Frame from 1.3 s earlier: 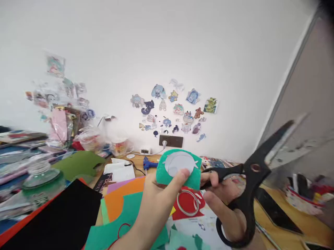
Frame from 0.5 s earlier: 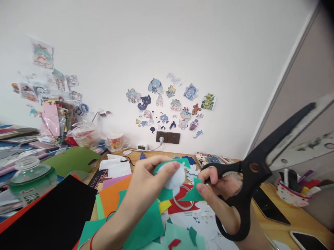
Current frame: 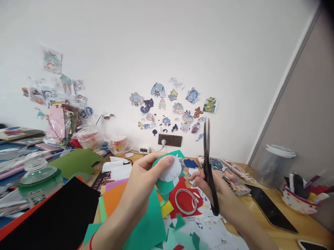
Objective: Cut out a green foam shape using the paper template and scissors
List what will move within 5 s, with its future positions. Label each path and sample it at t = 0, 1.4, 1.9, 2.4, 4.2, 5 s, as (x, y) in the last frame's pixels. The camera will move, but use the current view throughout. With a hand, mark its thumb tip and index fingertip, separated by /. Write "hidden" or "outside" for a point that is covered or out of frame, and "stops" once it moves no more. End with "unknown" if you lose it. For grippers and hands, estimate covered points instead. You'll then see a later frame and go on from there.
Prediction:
large black-handled scissors: (208, 169) hidden (183, 186) (187, 191) (262, 177) (296, 203)
green foam piece with white paper template: (168, 171) (167, 182) (161, 180) (163, 191) (186, 204) (194, 218)
left hand: (173, 156)/(174, 159) (169, 165)/(164, 156) (167, 164)/(159, 159) (168, 171)/(160, 169) (195, 180)/(188, 183) (205, 188)/(201, 199)

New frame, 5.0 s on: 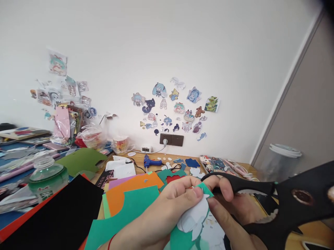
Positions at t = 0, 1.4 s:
large black-handled scissors: (295, 201) (305, 202)
right hand: (204, 200)/(209, 201) (214, 197)/(232, 206)

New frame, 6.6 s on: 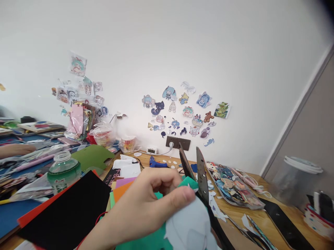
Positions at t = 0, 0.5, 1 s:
green foam piece with white paper template: (187, 221) (177, 172) (177, 182)
left hand: (192, 191)/(171, 203) (183, 164)/(186, 165) (188, 174)/(187, 173)

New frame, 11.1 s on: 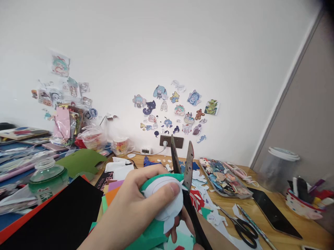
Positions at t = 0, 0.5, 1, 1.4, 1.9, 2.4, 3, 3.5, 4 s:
large black-handled scissors: (187, 197) (187, 197) (188, 189) (222, 178) (259, 179) (190, 187) (184, 192) (182, 192) (183, 197)
green foam piece with white paper template: (164, 200) (164, 201) (158, 200) (172, 219) (182, 183) (157, 161) (159, 164) (156, 166) (160, 166)
left hand: (178, 182)/(169, 185) (180, 182)/(175, 190) (174, 184)/(167, 194) (182, 218)/(178, 202) (200, 199)/(195, 217) (175, 167)/(174, 190) (175, 172)/(170, 197) (175, 174)/(172, 193) (169, 178)/(164, 195)
right hand: outside/(167, 223) outside/(168, 226) (186, 240)/(180, 229) (192, 210)/(202, 208) (202, 188)/(215, 194) outside/(176, 223) (181, 221)/(179, 233) outside/(188, 232) outside/(178, 241)

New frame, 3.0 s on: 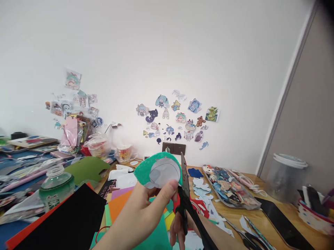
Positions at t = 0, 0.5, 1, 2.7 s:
large black-handled scissors: (185, 199) (183, 199) (183, 203) (180, 212)
green foam piece with white paper template: (160, 171) (158, 173) (161, 173) (161, 179)
left hand: (175, 179)/(170, 204) (175, 181)/(173, 200) (170, 184)/(165, 202) (168, 193)/(160, 218)
right hand: (182, 227)/(180, 242) outside/(189, 241) outside/(179, 249) outside

